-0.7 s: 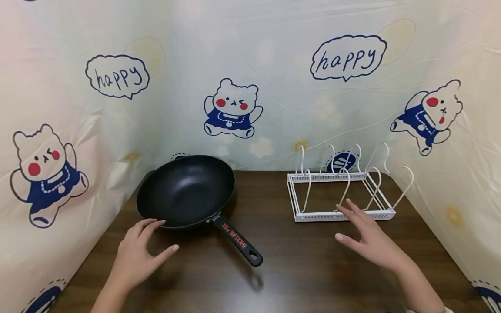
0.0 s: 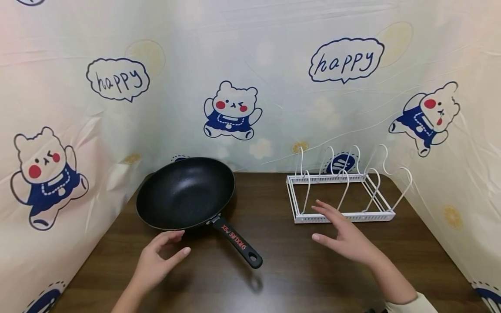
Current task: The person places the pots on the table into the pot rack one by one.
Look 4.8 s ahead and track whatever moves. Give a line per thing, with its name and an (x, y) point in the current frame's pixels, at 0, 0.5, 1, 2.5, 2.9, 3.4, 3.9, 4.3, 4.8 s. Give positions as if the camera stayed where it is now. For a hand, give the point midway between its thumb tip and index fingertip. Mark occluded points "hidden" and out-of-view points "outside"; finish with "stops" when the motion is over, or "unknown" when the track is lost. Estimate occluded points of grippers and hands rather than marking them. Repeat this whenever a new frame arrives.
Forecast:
black wok with handle: (187, 195) (187, 195) (187, 195) (185, 192) (187, 184) (199, 173) (210, 162) (214, 159) (225, 152)
left hand: (179, 242) (195, 239) (207, 236) (217, 227) (221, 226) (227, 232) (232, 230) (234, 230) (239, 225)
right hand: (306, 222) (287, 223) (266, 230) (232, 250) (234, 253) (238, 263) (244, 263) (242, 260) (240, 260)

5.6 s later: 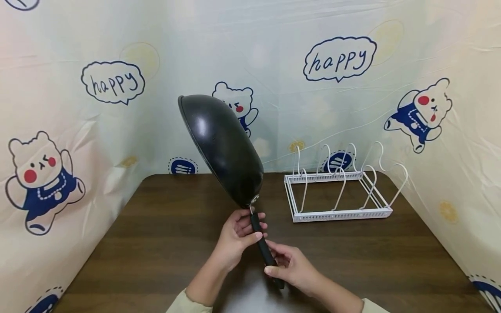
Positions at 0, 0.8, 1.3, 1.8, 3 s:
black wok with handle: (224, 151) (240, 138) (261, 134) (297, 137) (320, 165)
left hand: (251, 222) (278, 208) (299, 210) (313, 220) (311, 237)
right hand: (256, 255) (281, 240) (297, 240) (306, 248) (305, 267)

